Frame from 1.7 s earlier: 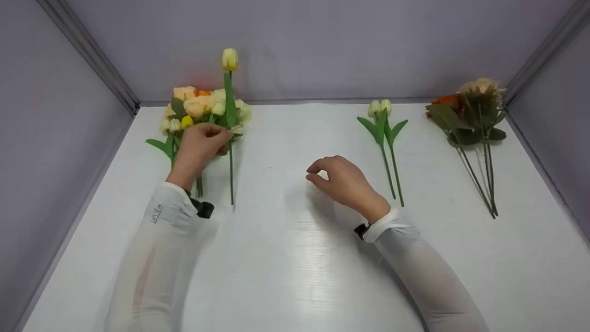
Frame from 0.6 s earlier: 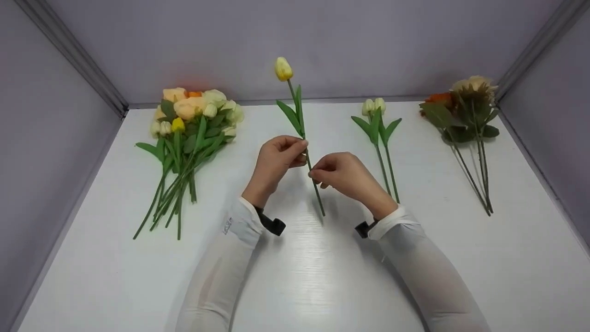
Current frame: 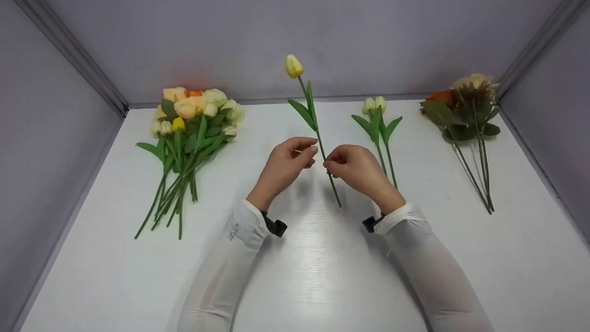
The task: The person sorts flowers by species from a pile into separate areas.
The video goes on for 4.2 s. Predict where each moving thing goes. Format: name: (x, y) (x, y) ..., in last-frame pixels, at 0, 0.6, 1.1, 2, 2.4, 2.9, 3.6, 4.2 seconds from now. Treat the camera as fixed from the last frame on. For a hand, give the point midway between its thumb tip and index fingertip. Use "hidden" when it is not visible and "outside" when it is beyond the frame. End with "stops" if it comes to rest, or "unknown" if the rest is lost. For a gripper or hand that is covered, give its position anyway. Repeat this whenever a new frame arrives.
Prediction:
pale yellow tulip: (317, 132) (369, 144) stops
white tulip: (195, 157) (195, 157) (195, 157) (195, 157) (195, 157) (192, 157) (189, 151) (199, 133)
left hand: (318, 144) (351, 197) (350, 202) (259, 162) (185, 158) (188, 164) (187, 158) (203, 137)
right hand: (327, 164) (376, 162) (376, 166) (348, 156) (312, 171) (266, 202) (275, 196) (281, 187)

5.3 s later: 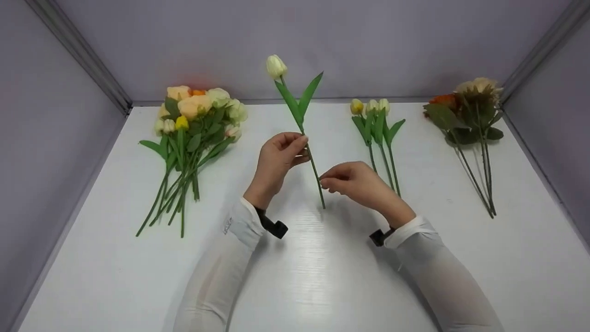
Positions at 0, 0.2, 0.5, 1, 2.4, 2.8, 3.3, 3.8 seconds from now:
white tulip: (303, 133) (305, 135) (307, 136) (315, 136) (375, 148) stops
left hand: (307, 139) (309, 141) (311, 142) (314, 142) (355, 203) (312, 180) (203, 162) (193, 171)
right hand: (322, 180) (319, 184) (319, 180) (333, 174) (384, 173) (368, 155) unknown

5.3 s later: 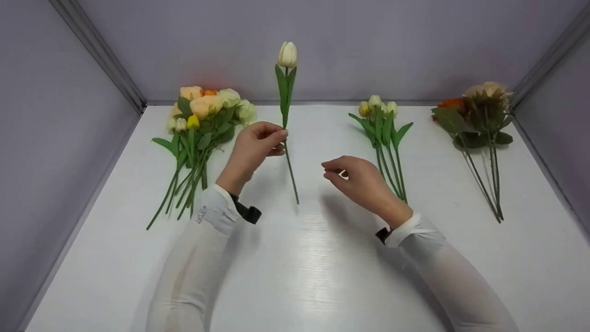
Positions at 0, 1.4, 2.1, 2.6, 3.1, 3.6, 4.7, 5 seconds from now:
cream blush tulip: (285, 129) (324, 144) (361, 150) stops
bright yellow tulip: (193, 170) (193, 170) (193, 170) (193, 170) (193, 170) (193, 170) (202, 148) (246, 135)
left hand: (288, 133) (327, 149) (346, 210) unknown
right hand: (324, 171) (342, 184) (371, 174) (375, 173) (344, 151) (266, 187) (280, 189) (311, 173)

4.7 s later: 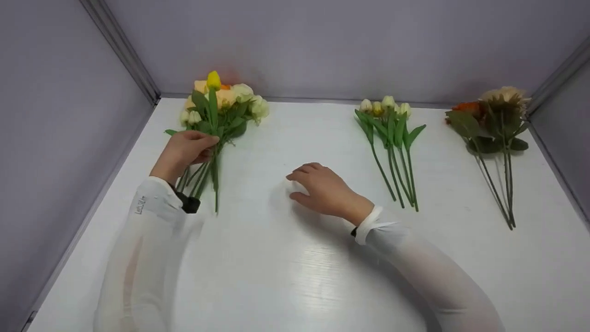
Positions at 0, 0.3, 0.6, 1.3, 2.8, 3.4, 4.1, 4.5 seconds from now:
bright yellow tulip: (216, 141) (260, 130) (313, 127) (342, 139) (410, 148) stops
left hand: (220, 139) (263, 132) (315, 133) (343, 141) (390, 223) unknown
right hand: (291, 186) (322, 170) (346, 170) (343, 189) (412, 175) (411, 173) (356, 162) (313, 181)

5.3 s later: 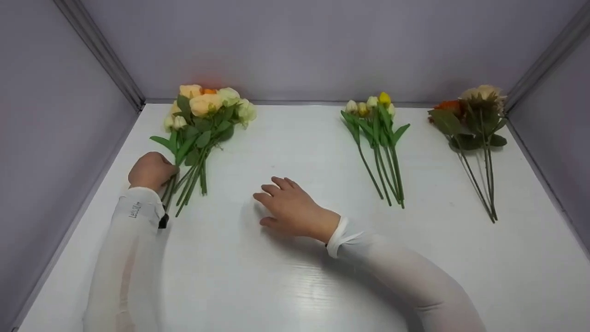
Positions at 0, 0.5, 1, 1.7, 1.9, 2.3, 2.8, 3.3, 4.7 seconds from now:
pink tulip: (175, 168) (170, 163) (198, 120) (314, 126) (321, 130) (322, 133) (346, 122) (366, 143) (365, 141)
left hand: (177, 171) (175, 165) (205, 122) (316, 131) (322, 135) (325, 139) (335, 152) (350, 211) (263, 158)
right hand: (260, 207) (269, 203) (288, 180) (322, 175) (326, 177) (331, 178) (351, 159) (372, 166) (341, 152)

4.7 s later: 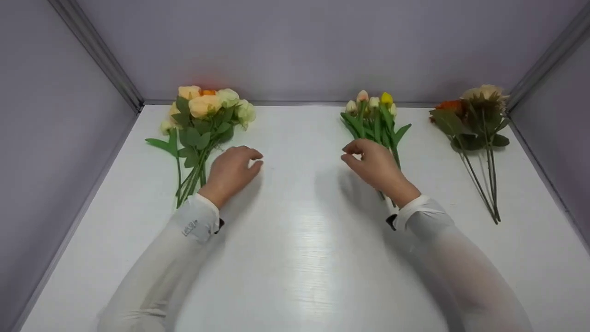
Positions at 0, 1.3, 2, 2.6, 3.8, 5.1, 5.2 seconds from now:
peach rose: (203, 141) (203, 142) (204, 141) (246, 115) (321, 127) (306, 144) (306, 145)
left hand: (263, 160) (200, 161) (202, 160) (248, 134) (325, 146) (279, 184) (279, 185)
right hand: (342, 154) (265, 203) (269, 201) (304, 177) (328, 184) (306, 183) (307, 184)

